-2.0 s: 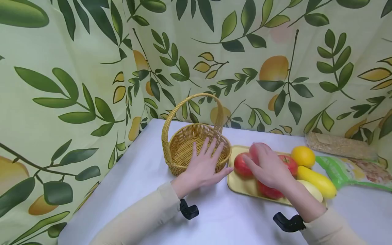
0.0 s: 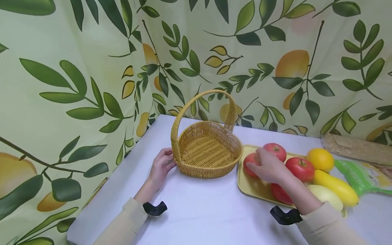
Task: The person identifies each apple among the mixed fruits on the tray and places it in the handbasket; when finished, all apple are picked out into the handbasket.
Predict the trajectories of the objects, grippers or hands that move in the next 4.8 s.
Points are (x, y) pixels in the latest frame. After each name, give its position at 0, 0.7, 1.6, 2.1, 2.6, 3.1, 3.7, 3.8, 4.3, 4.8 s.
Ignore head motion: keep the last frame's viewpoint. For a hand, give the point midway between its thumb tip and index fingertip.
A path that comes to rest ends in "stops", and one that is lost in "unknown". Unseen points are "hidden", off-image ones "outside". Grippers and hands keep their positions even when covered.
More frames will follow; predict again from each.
red apple: (253, 165) (250, 163) (258, 150) (248, 143) (240, 139) (235, 136) (226, 135) (225, 135) (220, 134) (213, 133)
left hand: (174, 154) (179, 156) (180, 158) (182, 161) stops
right hand: (254, 160) (255, 159) (263, 148) (254, 139) (244, 135) (239, 132) (230, 132) (228, 132) (223, 131) (215, 130)

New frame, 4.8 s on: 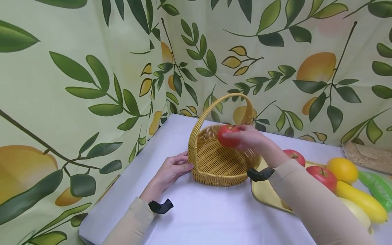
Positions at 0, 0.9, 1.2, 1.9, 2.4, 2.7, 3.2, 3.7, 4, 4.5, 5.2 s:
red apple: (228, 135) (222, 136) (221, 136) (219, 138) (220, 140) (222, 140) stops
red apple: (311, 201) (311, 201) (311, 201) (311, 201) (311, 201) (311, 201) (311, 201) (311, 201) (311, 201) (311, 201) (323, 202)
right hand: (231, 133) (224, 133) (222, 134) (221, 138) (223, 137) (224, 138) (234, 142) (255, 156) (273, 164) (299, 173) (304, 190)

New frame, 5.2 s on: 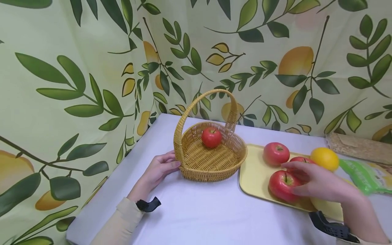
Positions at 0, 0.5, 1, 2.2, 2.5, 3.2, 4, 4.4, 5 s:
red apple: (285, 186) (271, 176) (266, 173) (259, 173) (258, 173) (261, 163) (254, 153) (246, 146) (233, 141)
right hand: (288, 181) (274, 172) (269, 167) (264, 171) (262, 170) (269, 159) (264, 149) (258, 142) (244, 138)

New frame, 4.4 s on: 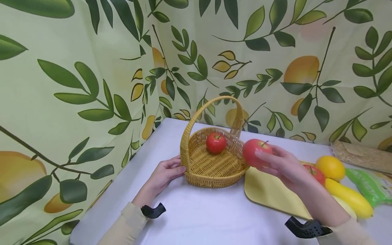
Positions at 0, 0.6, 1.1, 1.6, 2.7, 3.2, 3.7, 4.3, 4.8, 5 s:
red apple: (257, 153) (245, 148) (241, 148) (237, 149) (226, 148) (223, 149) (219, 147) (216, 147) (214, 148) (212, 149)
right hand: (264, 148) (249, 144) (244, 145) (240, 146) (228, 146) (225, 146) (220, 145) (217, 144) (215, 145) (213, 147)

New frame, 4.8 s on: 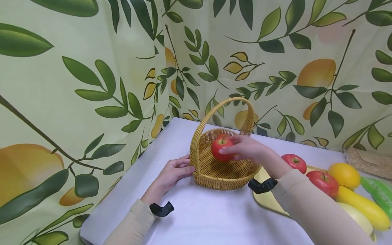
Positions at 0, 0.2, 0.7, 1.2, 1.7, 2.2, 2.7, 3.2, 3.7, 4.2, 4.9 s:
red apple: (224, 149) (221, 150) (217, 152) (214, 152) (210, 152) stops
right hand: (224, 146) (223, 148) (219, 148) (215, 149) (212, 150) (210, 150) (208, 152) (208, 150) (210, 148) (210, 148) (216, 147)

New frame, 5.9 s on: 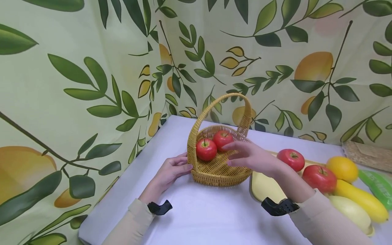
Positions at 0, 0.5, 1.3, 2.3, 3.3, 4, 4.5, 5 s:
red apple: (319, 178) (319, 178) (319, 178) (319, 178) (307, 176) (300, 176) (298, 177) (294, 177)
right hand: (227, 158) (243, 162) (286, 162) (328, 162) (318, 171) (304, 174) (300, 172) (297, 173)

